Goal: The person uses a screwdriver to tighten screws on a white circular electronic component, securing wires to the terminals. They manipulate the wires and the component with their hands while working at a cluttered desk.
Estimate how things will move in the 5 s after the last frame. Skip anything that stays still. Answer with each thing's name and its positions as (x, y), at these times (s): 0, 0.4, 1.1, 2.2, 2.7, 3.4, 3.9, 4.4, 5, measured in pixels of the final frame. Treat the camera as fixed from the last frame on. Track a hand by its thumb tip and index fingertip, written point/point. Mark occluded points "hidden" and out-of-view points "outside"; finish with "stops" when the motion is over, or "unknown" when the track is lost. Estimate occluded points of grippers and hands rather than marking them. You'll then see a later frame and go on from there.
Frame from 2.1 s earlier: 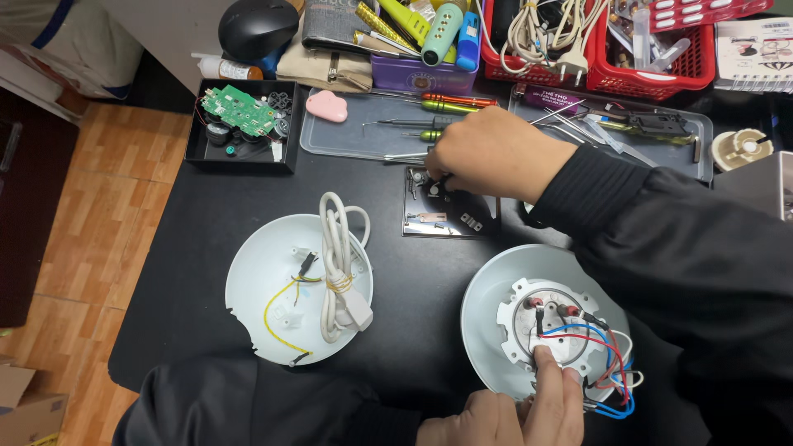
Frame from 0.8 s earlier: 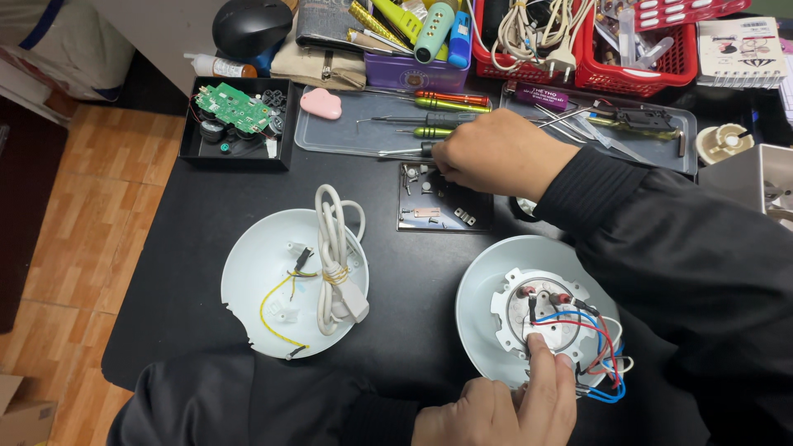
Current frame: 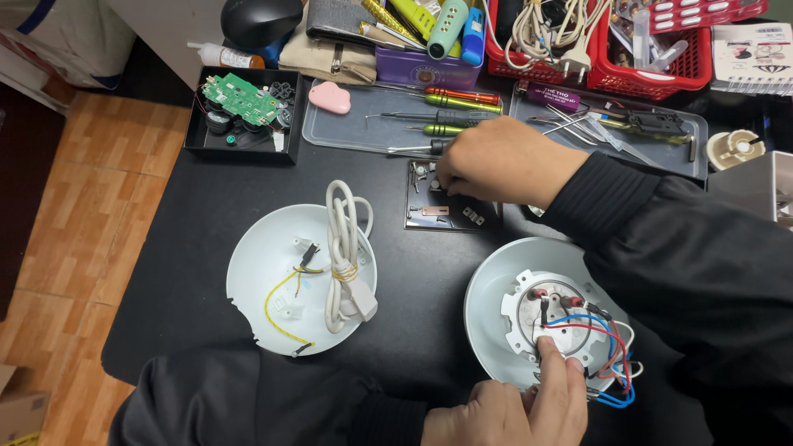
left hand: (555, 378)/(567, 365) (559, 378)/(568, 365) (564, 381)/(560, 348) (554, 386)/(574, 350) (558, 389)/(576, 355) (564, 394)/(572, 360) (558, 391)/(574, 361) (557, 392)/(574, 359) (557, 393)/(572, 366)
right hand: (455, 187)/(454, 187) (456, 175)/(459, 175) (583, 291)/(589, 276) (576, 308)/(572, 302) (582, 314)/(571, 303) (576, 319)/(564, 307) (575, 321)/(567, 312) (637, 333)/(609, 316) (698, 355)/outside

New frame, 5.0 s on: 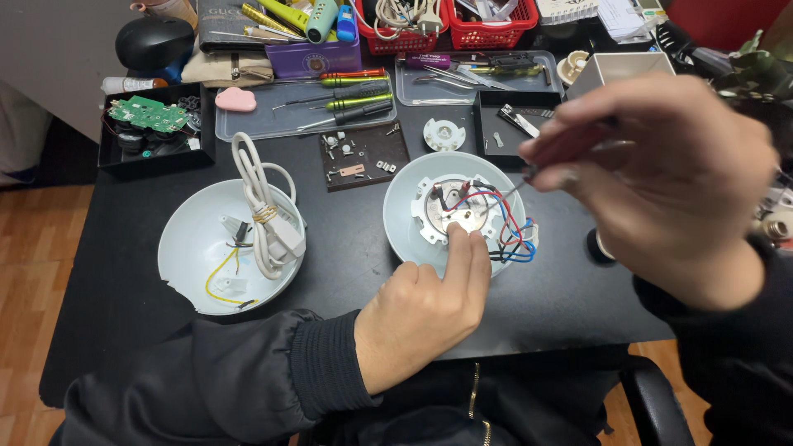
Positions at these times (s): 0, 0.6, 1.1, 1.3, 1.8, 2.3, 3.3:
red-handled screwdriver: (548, 159) (530, 159) (539, 163) (549, 171) (558, 186) (563, 186) hidden
right hand: (523, 160)/(573, 111) (495, 172)/(553, 116) (513, 176)/(574, 117) (534, 175)/(586, 135) (553, 180)/(596, 153) (580, 175)/(616, 157) (507, 239)/(520, 209)

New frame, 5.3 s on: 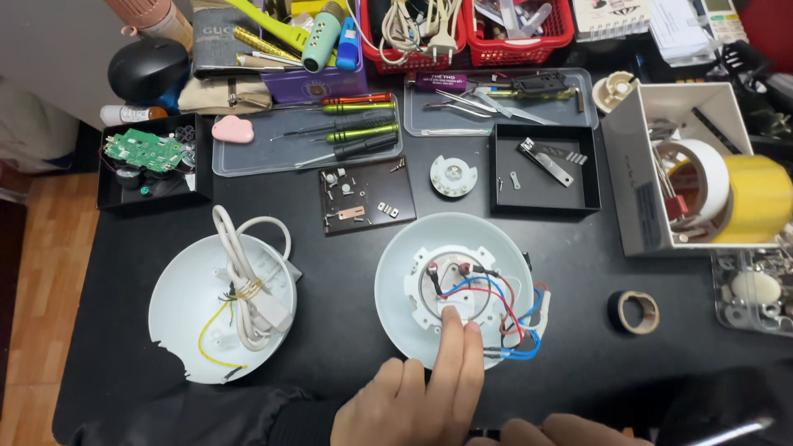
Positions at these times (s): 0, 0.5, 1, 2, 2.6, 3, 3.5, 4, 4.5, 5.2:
red-handled screwdriver: hidden hidden hidden (648, 256) (645, 255) (642, 263) (625, 266) (617, 253) (608, 241) (610, 235)
left hand: (471, 359)/(465, 328) (467, 349)/(467, 331) (468, 352)/(469, 326) (462, 341)/(466, 320) (462, 340)/(467, 316) (463, 337)/(463, 312) (464, 343)/(463, 318) stops

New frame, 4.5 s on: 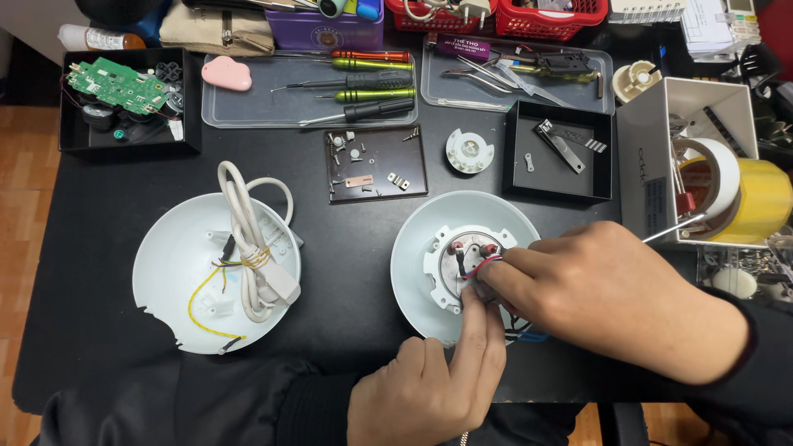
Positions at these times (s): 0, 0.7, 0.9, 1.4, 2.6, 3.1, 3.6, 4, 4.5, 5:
red-handled screwdriver: (657, 235) (660, 230) (664, 230) hidden (564, 291) (554, 288) (546, 275) (547, 269) (551, 252) (539, 267)
right hand: (514, 272)/(510, 277) (517, 274)/(499, 273) (511, 277)/(501, 274) (528, 293)/(512, 272) (533, 354)/(605, 266) (530, 343)/(593, 269) (532, 328)/(581, 246) (528, 317)/(587, 243) (575, 265)/(559, 203) (558, 285)/(542, 251)

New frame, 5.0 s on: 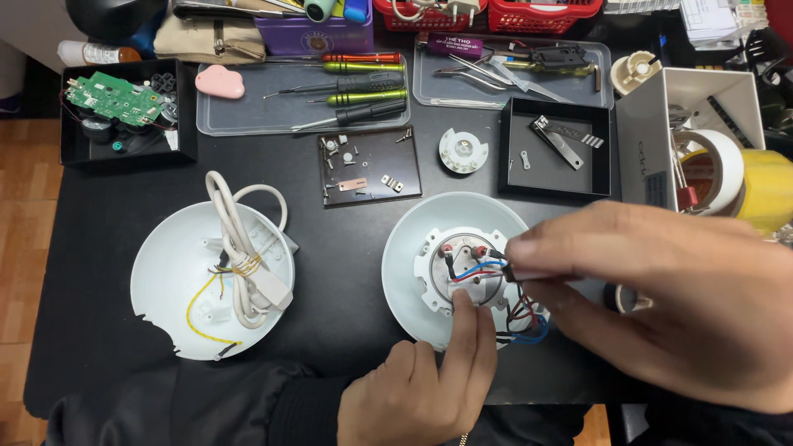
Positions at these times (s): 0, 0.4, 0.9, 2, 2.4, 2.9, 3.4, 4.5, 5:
red-handled screwdriver: (520, 273) (533, 264) (531, 270) (524, 274) (520, 274) (525, 267) (557, 299) (665, 257) (670, 254)
small dark screw: (477, 280) (477, 280) (480, 284) (482, 282) (484, 281) (487, 294) (480, 300) hidden hidden
left hand: (475, 339)/(479, 313) (483, 336)/(480, 311) (482, 339)/(481, 310) (479, 341)/(482, 312) (480, 338)/(482, 311) (484, 340)/(483, 309) (481, 336)/(481, 311) (472, 343)/(484, 337) (472, 341)/(482, 337)
right hand: (541, 290)/(521, 256) (548, 271)/(536, 241) (544, 280)/(533, 249) (550, 282)/(531, 262) (526, 292)/(533, 265) (522, 277)/(541, 241) (535, 299)/(552, 309) (494, 302)/(495, 293) (512, 272)/(497, 271)

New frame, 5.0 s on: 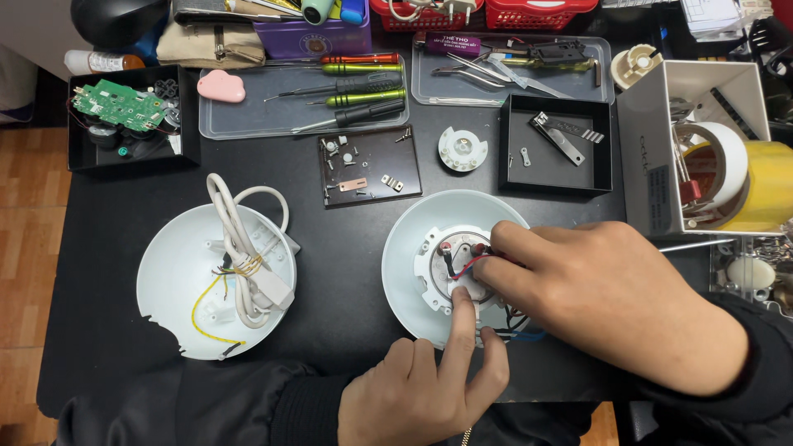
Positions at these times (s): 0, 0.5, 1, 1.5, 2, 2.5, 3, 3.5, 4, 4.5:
red-handled screwdriver: (672, 249) (661, 251) (663, 241) (662, 243) (663, 245) (661, 242) (660, 234) (664, 233) hidden hidden
right hand: (512, 270)/(497, 269) (500, 263)/(495, 268) (506, 263)/(487, 267) (510, 262)/(491, 268) (511, 267)/(490, 274) (508, 263)/(486, 265) (508, 267)/(486, 265) (504, 265)/(491, 268) (616, 309)/(582, 308) (594, 373)/(576, 335)

